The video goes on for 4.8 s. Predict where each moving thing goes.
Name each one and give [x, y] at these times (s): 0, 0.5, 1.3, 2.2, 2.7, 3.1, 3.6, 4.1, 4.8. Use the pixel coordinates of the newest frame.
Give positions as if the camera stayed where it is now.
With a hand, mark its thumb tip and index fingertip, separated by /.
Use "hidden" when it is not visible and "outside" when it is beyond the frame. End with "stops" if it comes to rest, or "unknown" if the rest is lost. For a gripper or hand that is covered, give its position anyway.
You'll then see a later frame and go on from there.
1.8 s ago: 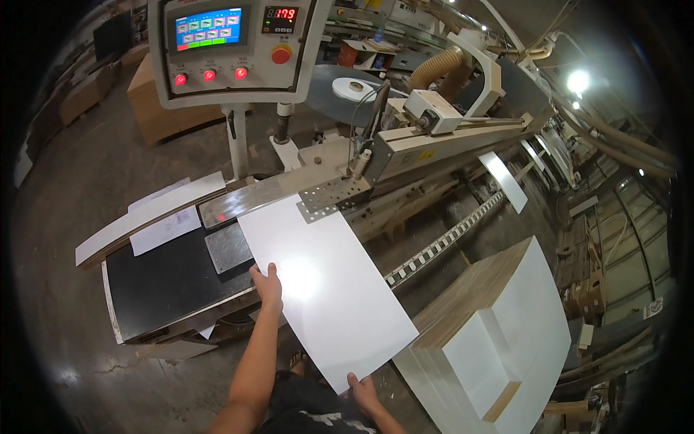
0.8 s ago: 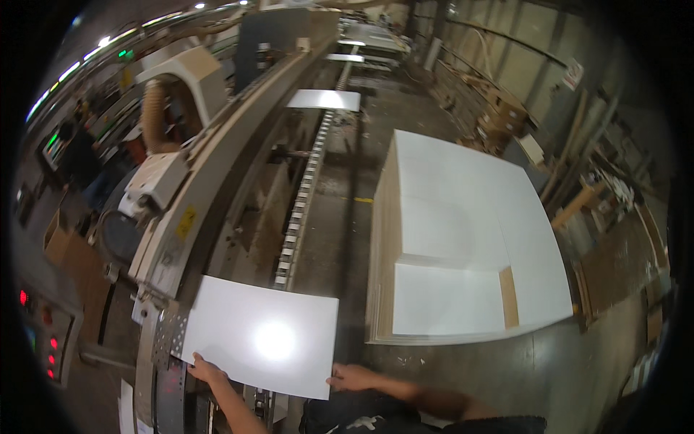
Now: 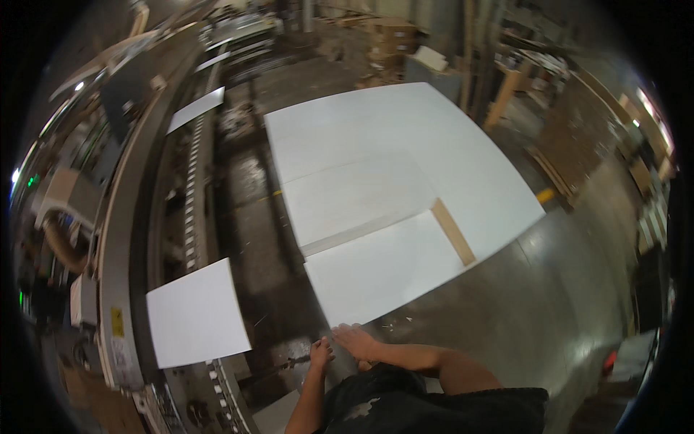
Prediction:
white rectangular panel: [382, 268] [374, 284] [296, 391] outside outside [228, 421] [208, 386] [188, 131] [188, 131]
left hand: [322, 338]/[324, 340] [327, 345]/[325, 348] outside outside outside outside [218, 420]/[224, 422] [239, 383]/[233, 378] [340, 340]/[342, 342]
right hand: [347, 351]/[335, 336] [424, 325]/[434, 309] [382, 337]/[384, 344] outside [318, 433]/[321, 419] [293, 426]/[304, 412] [265, 391]/[283, 381] [335, 334]/[329, 325] [401, 336]/[404, 318]

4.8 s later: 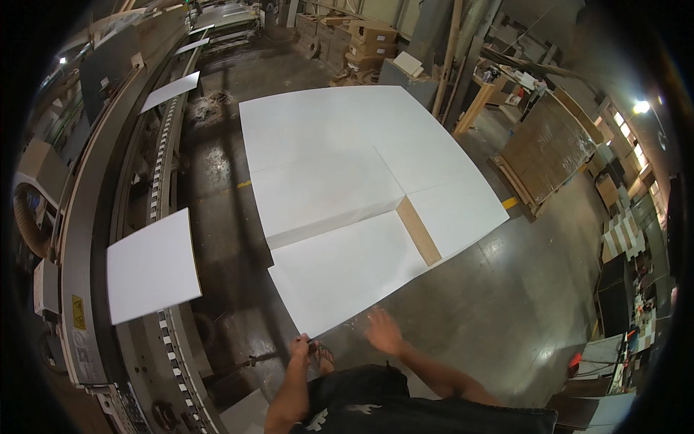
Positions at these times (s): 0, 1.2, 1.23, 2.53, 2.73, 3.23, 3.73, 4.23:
white rectangular panel: [347, 271] outside outside [204, 423] [193, 406] [174, 372] [158, 115] [158, 115]
left hand: [304, 335]/[306, 338] outside outside outside outside [170, 411]/[175, 411] [222, 397]/[217, 394] [285, 323]/[294, 326]
right hand: [367, 332]/[370, 314] [335, 393]/[336, 391] [331, 399]/[332, 396] [277, 427]/[274, 416] [263, 413]/[265, 396] [235, 377]/[246, 367] [302, 332]/[293, 323] [350, 352]/[348, 347]

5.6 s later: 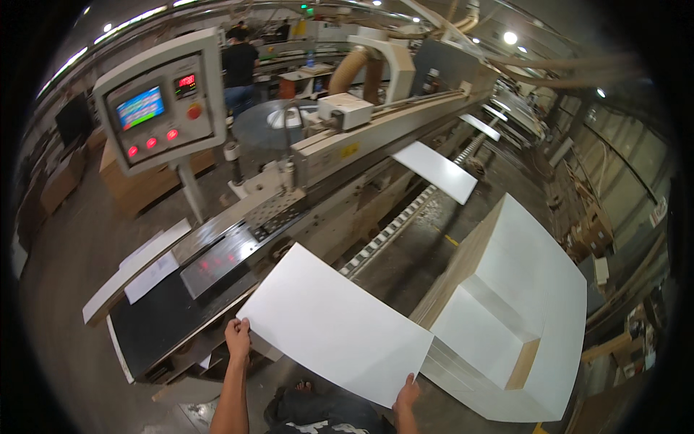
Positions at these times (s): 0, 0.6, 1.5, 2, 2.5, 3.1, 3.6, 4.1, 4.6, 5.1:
white rectangular panel: [334, 325] [292, 300] [330, 272] [376, 240] [485, 134] stops
white rectangular panel: [475, 334] [475, 334] [475, 334] [475, 334] [482, 332] [470, 345] [467, 342] [402, 324] [318, 299] [297, 281]
left hand: [245, 319]/[245, 324] [253, 318]/[250, 315] [278, 281]/[278, 283] [316, 229]/[304, 224] [436, 339]/[429, 333] [406, 346]/[396, 350] [387, 334]/[387, 341] [309, 316]/[304, 324] [253, 293]/[246, 294] [247, 277]/[237, 279]
right hand: [411, 375]/[406, 377] [336, 367]/[340, 362] [359, 328]/[374, 337] [394, 297]/[392, 302] [443, 427]/[438, 429] [428, 432]/[428, 433] [492, 376]/[502, 379] [449, 371]/[444, 375] [371, 359]/[379, 357] [341, 354]/[351, 354]

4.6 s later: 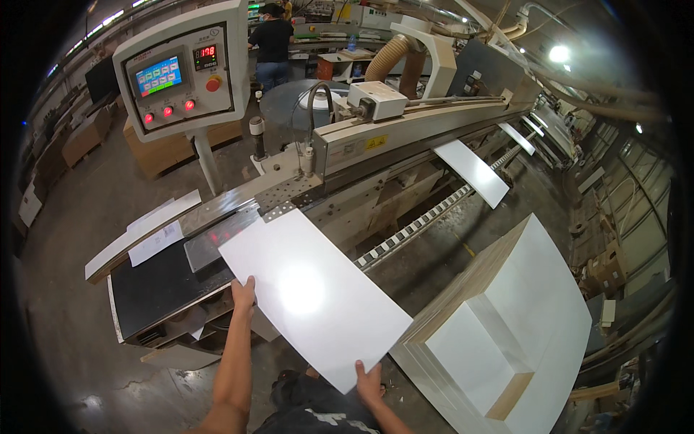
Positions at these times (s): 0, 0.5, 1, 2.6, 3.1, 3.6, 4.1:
white rectangular panel: [313, 295] [300, 279] [328, 267] [513, 154] stops
white rectangular panel: [468, 358] [468, 358] [468, 358] [461, 360] [447, 367] [406, 357] [327, 305]
left hand: [251, 277]/[244, 276] [248, 259]/[238, 259] [274, 241]/[259, 241] [415, 344]/[407, 338] [384, 353]/[383, 360] [348, 346]/[343, 349] [243, 291]/[242, 296]
right hand: [358, 362]/[367, 361] [329, 353]/[339, 354] [356, 333]/[360, 335] outside [472, 415]/[472, 418] [459, 393]/[451, 401] [399, 357]/[401, 359]

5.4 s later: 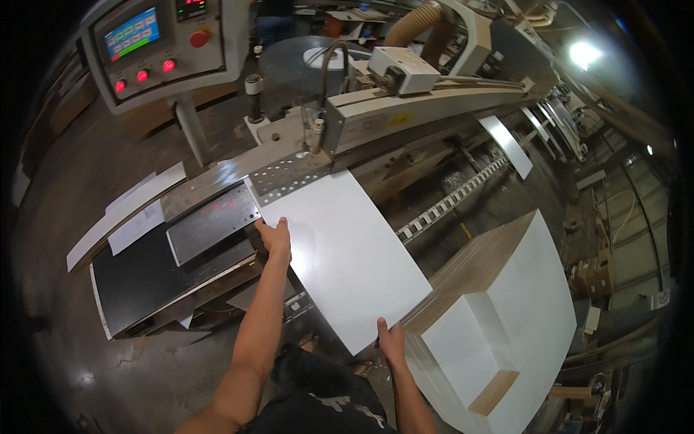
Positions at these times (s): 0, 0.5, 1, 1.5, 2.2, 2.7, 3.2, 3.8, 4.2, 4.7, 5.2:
white rectangular panel: [342, 255] [391, 234] [534, 125] stops
white rectangular panel: [461, 347] [461, 347] [454, 346] [453, 348] [441, 352] [406, 340] [323, 299] [294, 275] [311, 271] [357, 243] [494, 158]
left hand: [282, 219]/[264, 219] [331, 203]/[313, 197] [411, 323]/[406, 311] [409, 331]/[396, 324] [376, 328]/[374, 336] [356, 330]/[349, 331] [235, 281]/[230, 281] [230, 239]/[223, 240] [249, 232]/[240, 233] [291, 195]/[291, 202] [415, 325]/[414, 313]
right hand: [380, 318]/[385, 320] [411, 375]/[411, 378] [380, 423]/[377, 424] outside [456, 403]/[459, 406] [440, 384]/[434, 387] [385, 353]/[389, 352] [330, 351]/[333, 354] [351, 343]/[355, 341] [391, 316]/[388, 321] [407, 406]/[403, 407]

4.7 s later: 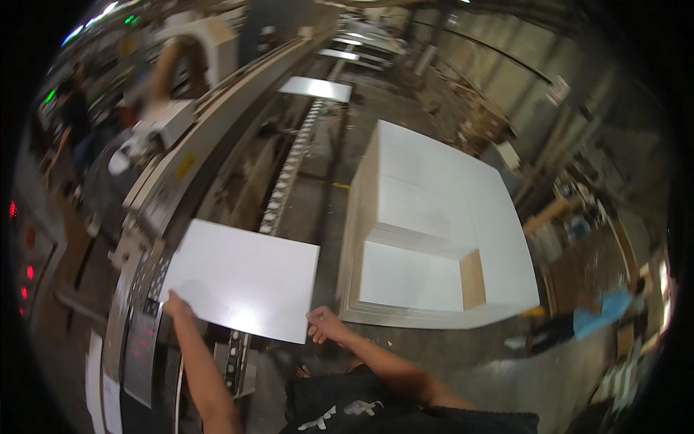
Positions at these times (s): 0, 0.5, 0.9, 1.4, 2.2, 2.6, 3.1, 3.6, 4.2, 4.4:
white rectangular panel: [241, 280] [289, 121] stops
white rectangular panel: [411, 278] [411, 278] [402, 283] [401, 290] [352, 321] [272, 333] [227, 343] [221, 338] [237, 289] [242, 272]
left hand: [171, 287]/[176, 291] [344, 299]/[337, 290] [348, 305]/[333, 301] [347, 319]/[333, 320] [292, 354]/[286, 357] [203, 390]/[208, 392] [181, 367]/[174, 373] [169, 354]/[163, 361] [174, 304]/[165, 311] [180, 288]/[170, 299]
right hand: [308, 314]/[312, 318] [411, 357]/[411, 360] [441, 389]/[442, 391] [449, 358]/[448, 362] [424, 320]/[421, 330] [371, 320]/[372, 329] [309, 366]/[318, 360] [295, 373]/[300, 362] [299, 321]/[301, 323] [343, 331]/[341, 336]

